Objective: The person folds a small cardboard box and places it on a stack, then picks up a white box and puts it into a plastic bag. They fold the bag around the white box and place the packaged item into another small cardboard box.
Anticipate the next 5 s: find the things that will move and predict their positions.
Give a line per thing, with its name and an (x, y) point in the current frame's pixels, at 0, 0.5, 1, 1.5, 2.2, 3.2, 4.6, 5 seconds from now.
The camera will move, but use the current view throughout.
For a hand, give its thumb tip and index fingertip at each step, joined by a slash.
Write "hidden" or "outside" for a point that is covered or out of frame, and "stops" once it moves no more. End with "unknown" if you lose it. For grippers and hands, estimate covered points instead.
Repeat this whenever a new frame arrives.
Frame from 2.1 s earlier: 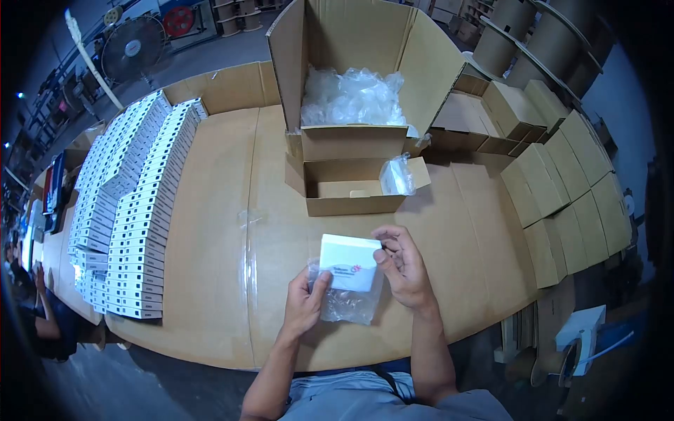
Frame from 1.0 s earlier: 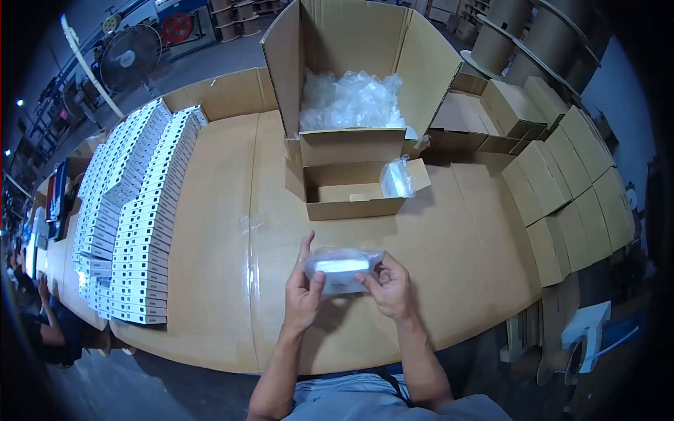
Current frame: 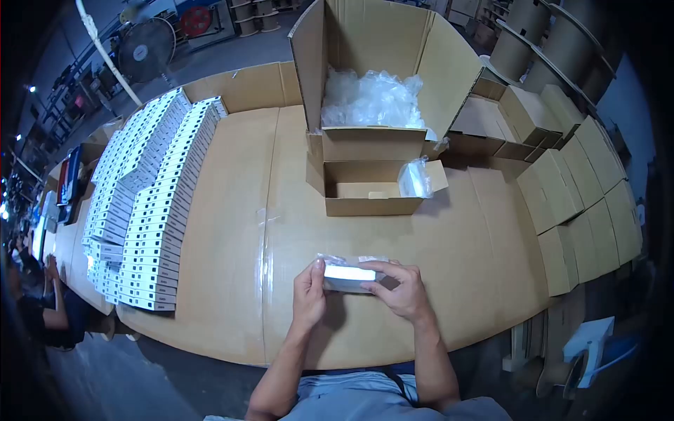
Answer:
white box with logo: (350, 279) (362, 281) (420, 171) (408, 176) (413, 176) (404, 178) stops
clear plastic bag: (351, 274) (360, 283) (421, 171) (408, 176) (413, 176) (407, 177) stops
white box with logo: hidden hidden hidden hidden (90, 275) (364, 236) (384, 154) (385, 202)
clear plastic bag: hidden hidden hidden hidden hidden hidden (348, 179) (352, 234)
left hand: (318, 261)/(335, 258) (346, 285)/(349, 266) (257, 289)/(244, 263) (130, 289)/(110, 282) (96, 274)/(77, 272) (319, 243)/(312, 251) (286, 151)/(287, 143) (333, 261)/(327, 266)
right hand: (364, 286)/(362, 267) (377, 284)/(379, 268) (428, 194)/(436, 186) (418, 183)/(421, 173) (417, 184)/(426, 185) (372, 248)/(365, 234) (380, 175)/(384, 175) (390, 218)/(382, 225)

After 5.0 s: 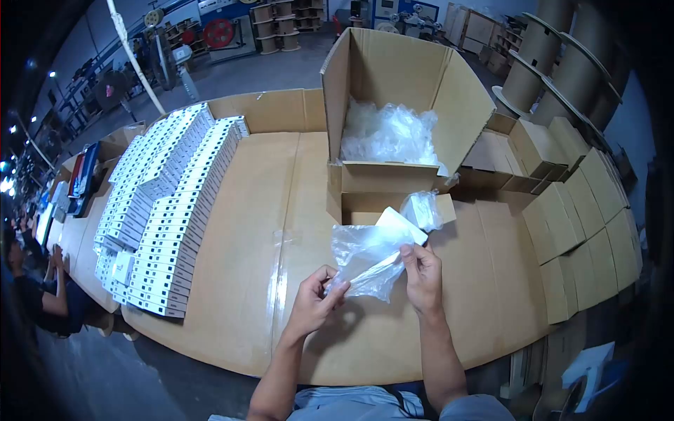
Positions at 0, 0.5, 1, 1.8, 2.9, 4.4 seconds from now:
white box with logo: (398, 234) (377, 282) (385, 286) (390, 287) (398, 284) (398, 237)
clear plastic bag: (366, 261) (358, 282) (367, 292) (365, 292) (372, 297) (376, 297)
left hand: (348, 284)/(341, 289) (326, 278)/(314, 272) (367, 283)/(366, 264) (361, 287)/(351, 268) (353, 286)/(355, 286) (371, 308)/(361, 283)
right hand: (402, 248)/(394, 254) (370, 301)/(370, 294) (378, 305)/(383, 296) (382, 307)/(386, 297) (390, 301)/(391, 298) (414, 249)/(435, 237)

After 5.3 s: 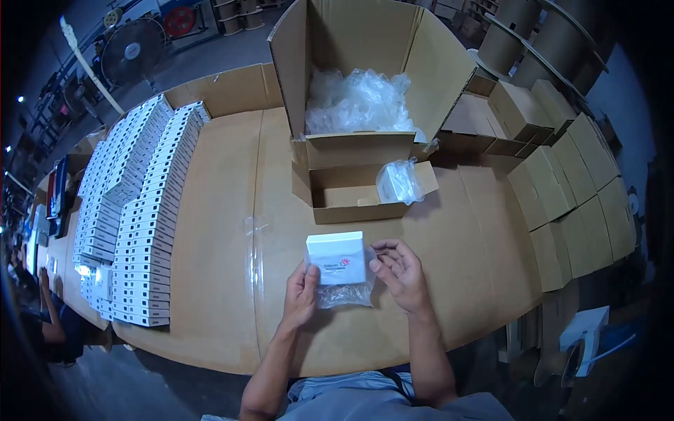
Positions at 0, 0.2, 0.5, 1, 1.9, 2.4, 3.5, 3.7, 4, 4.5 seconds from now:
white box with logo: (337, 259) (341, 261) (342, 265) (341, 276) (343, 281) (379, 216) (394, 183) (383, 184) stops
clear plastic bag: (341, 281) (341, 278) (342, 267) (339, 277) (338, 281) (376, 213) (394, 183) (385, 184) stops
white box with logo: hidden hidden hidden hidden hidden hidden (98, 283) (108, 289) (289, 287) (419, 230)
left hand: (312, 266)/(326, 256) (306, 262)/(323, 246) (303, 266)/(315, 240) (326, 272)/(334, 263) (328, 284)/(329, 260) (242, 290)/(235, 263) (109, 292)/(86, 283) (128, 298)/(95, 287) (311, 309)/(268, 269) (356, 113)/(353, 102)
right hand: (373, 258)/(375, 247) (372, 262)/(373, 258) (375, 270)/(377, 250) (359, 281)/(356, 272) (356, 288)/(354, 272) (398, 229)/(404, 223) (407, 187)/(420, 177) (382, 218)/(400, 192) (304, 312)/(304, 268) (421, 253)/(418, 242)

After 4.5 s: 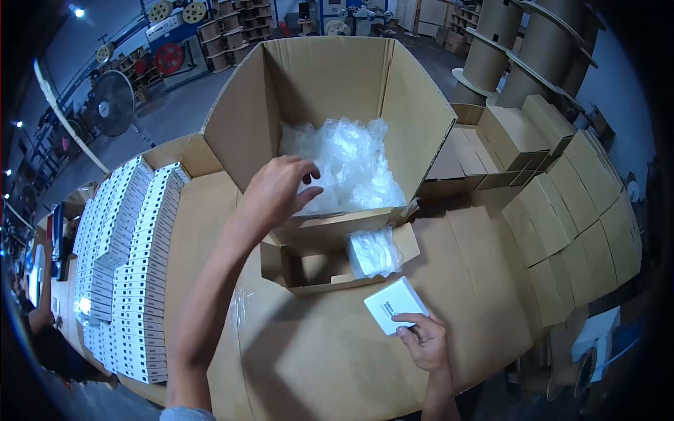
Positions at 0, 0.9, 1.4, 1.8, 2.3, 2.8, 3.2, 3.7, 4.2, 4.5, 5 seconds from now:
white box with logo: (396, 306) (327, 131) (360, 116) (335, 113) (332, 114) (359, 106) (379, 295) (347, 358) (355, 344) (358, 334) (359, 334)
clear plastic bag: hidden (315, 160) (326, 139) (326, 155) (327, 156) (335, 142) (323, 324) (325, 377) (336, 361) (342, 354) (344, 361)
left hand: (317, 190)/(314, 177) (304, 137)/(309, 128) (292, 112)/(298, 128) (307, 118)/(305, 140) (312, 118)/(300, 143) (311, 146)/(303, 92) (302, 313)/(296, 307) (303, 362)/(289, 350) (326, 352)/(318, 339) (330, 341)/(326, 331) (324, 343)/(321, 336)
right hand: (398, 328)/(394, 319) (320, 151)/(322, 144) (360, 123)/(359, 128) (333, 131)/(336, 126) (331, 135)/(336, 129) (368, 114)/(364, 127) (372, 351)/(371, 304) (345, 378)/(344, 374) (350, 365)/(355, 361) (355, 351)/(360, 342) (362, 354)/(363, 346)

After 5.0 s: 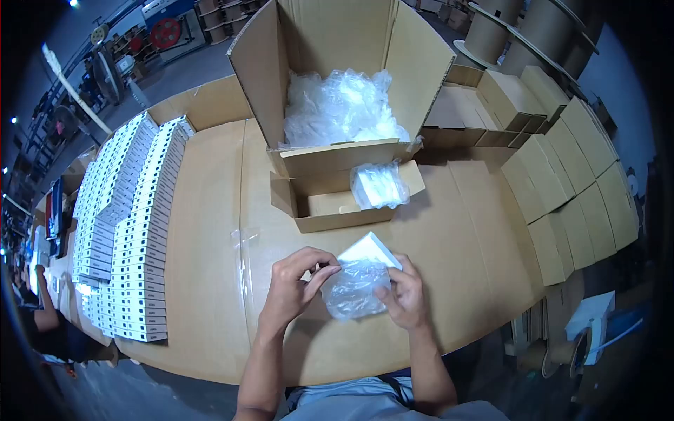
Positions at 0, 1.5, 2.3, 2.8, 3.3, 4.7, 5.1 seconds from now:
white box with logo: (370, 260) (372, 266) (352, 237) (351, 262) (332, 259) (336, 289) (331, 298)
clear plastic bag: (355, 289) (350, 270) (343, 288) (343, 289) (331, 281) (335, 284) (326, 294)
left hand: (335, 269)/(332, 261) (340, 294)/(305, 241) (344, 298)/(324, 266) (340, 293)/(332, 270) (306, 271)/(320, 264) (305, 277)/(321, 278) (292, 281)/(307, 268)
right hand: (373, 281)/(373, 274) (366, 288)/(371, 281) (369, 254)/(387, 233) (365, 255)/(372, 242) (359, 270)/(361, 260) (365, 284)/(368, 269) (342, 307)/(340, 289)

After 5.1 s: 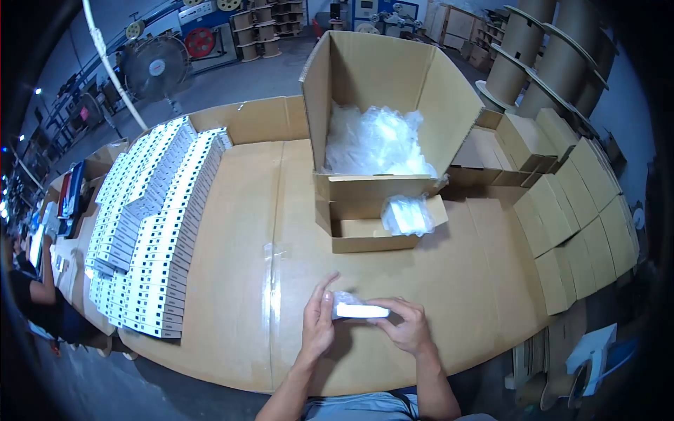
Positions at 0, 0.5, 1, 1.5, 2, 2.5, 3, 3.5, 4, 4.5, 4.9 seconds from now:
white box with logo: (360, 312) (368, 287) (399, 210) (390, 216) stops
clear plastic bag: (356, 307) (366, 285) (398, 210) (391, 216) stops
white box with logo: hidden hidden hidden hidden (113, 274) (271, 275) (450, 199) (467, 176) (388, 240) (385, 285) (383, 282)
clear plastic bag: hidden hidden hidden hidden hidden hidden hidden (388, 134) (362, 266) (361, 305) (355, 311)
left hand: (330, 292)/(342, 281) (332, 304)/(332, 286) (134, 277)/(118, 257) (111, 269)/(93, 259) (121, 280)/(103, 278) (295, 306)/(264, 298) (367, 132)/(348, 134) (371, 125)/(367, 123) (334, 227)/(338, 223) (347, 302)/(351, 295) (329, 291)/(335, 305)
right hand: (372, 319)/(372, 302) (390, 291)/(393, 280) (406, 230)/(412, 221) (384, 225)/(395, 221) (384, 232)/(394, 216) (317, 305)/(310, 268) (447, 226)/(440, 214) (442, 209)/(454, 181) (391, 261)/(388, 268) (388, 297)/(381, 295) (378, 302)/(375, 306)

